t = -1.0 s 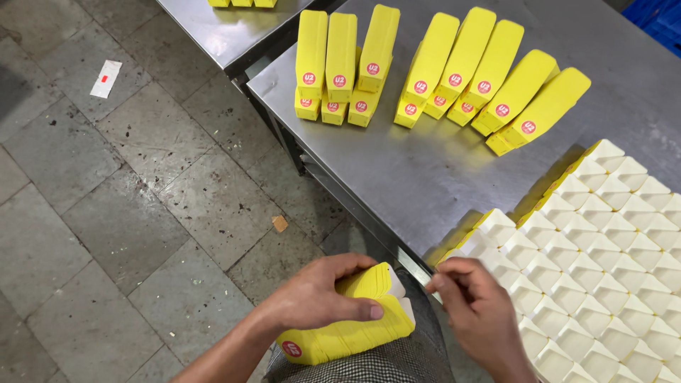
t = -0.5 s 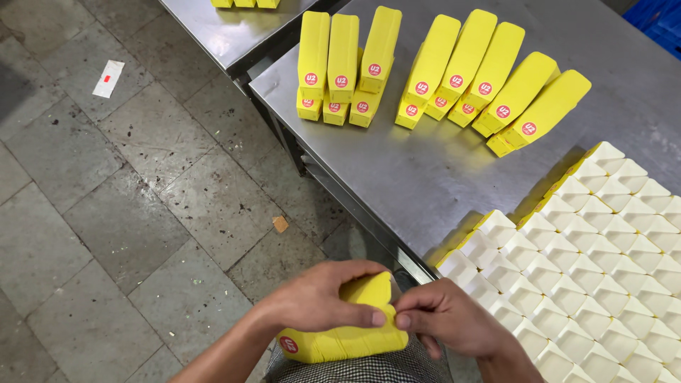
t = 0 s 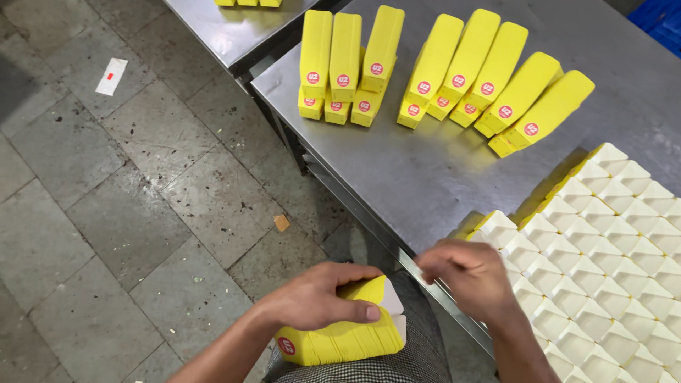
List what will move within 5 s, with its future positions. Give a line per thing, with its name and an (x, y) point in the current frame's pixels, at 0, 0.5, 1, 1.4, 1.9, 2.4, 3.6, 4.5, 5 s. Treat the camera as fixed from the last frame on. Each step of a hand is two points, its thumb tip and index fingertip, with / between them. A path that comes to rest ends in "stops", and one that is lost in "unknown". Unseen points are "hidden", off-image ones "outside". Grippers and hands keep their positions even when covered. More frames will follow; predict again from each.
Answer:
stack of flat yellow cartons: (346, 330) (337, 331) (348, 328) (352, 329) (371, 315) (385, 301) (365, 308) (377, 274) hidden
opened yellow and white cartons: hidden hidden (390, 269) (405, 255) (532, 204) (537, 191) stops
opened yellow and white cartons: hidden hidden hidden hidden hidden hidden (398, 261) (580, 149) (580, 148)
left hand: (377, 315)/(382, 282) (373, 317)/(374, 279) (381, 316)/(378, 273) (383, 325)/(387, 271) (409, 289)/(397, 255) (411, 284)/(404, 261) (393, 291)/(391, 257) (381, 275)/(379, 262) unknown
right hand: (420, 265)/(412, 257) (387, 320)/(379, 322) (400, 291)/(405, 290) (427, 264)/(427, 254) (521, 222)/(536, 212) (525, 210)/(542, 188) (410, 279)/(412, 277) (575, 146)/(580, 144) (532, 101)/(546, 110)

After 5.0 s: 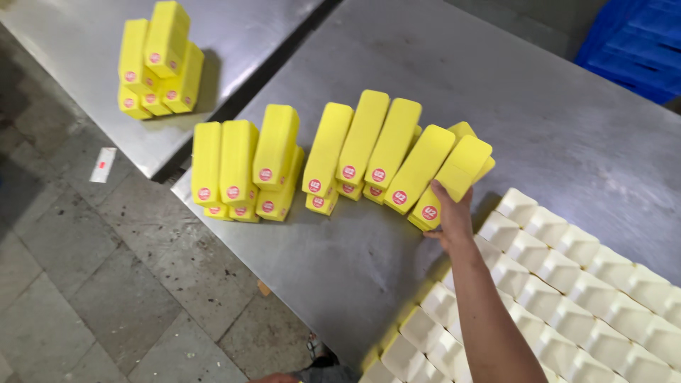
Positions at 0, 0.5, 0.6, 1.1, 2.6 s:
yellow carton bundle: (451, 181) (424, 114) stops
yellow carton bundle: (419, 167) (387, 104) stops
yellow carton bundle: (393, 143) (348, 95) (350, 103) stops
yellow carton bundle: (362, 136) (321, 107) (322, 114) stops
yellow carton bundle: (327, 149) (297, 132) stops
yellow carton bundle: (420, 221) (402, 159) (396, 162) stops
right hand: (435, 181)/(464, 179) (412, 113)/(445, 118) (387, 164)/(403, 163) outside outside

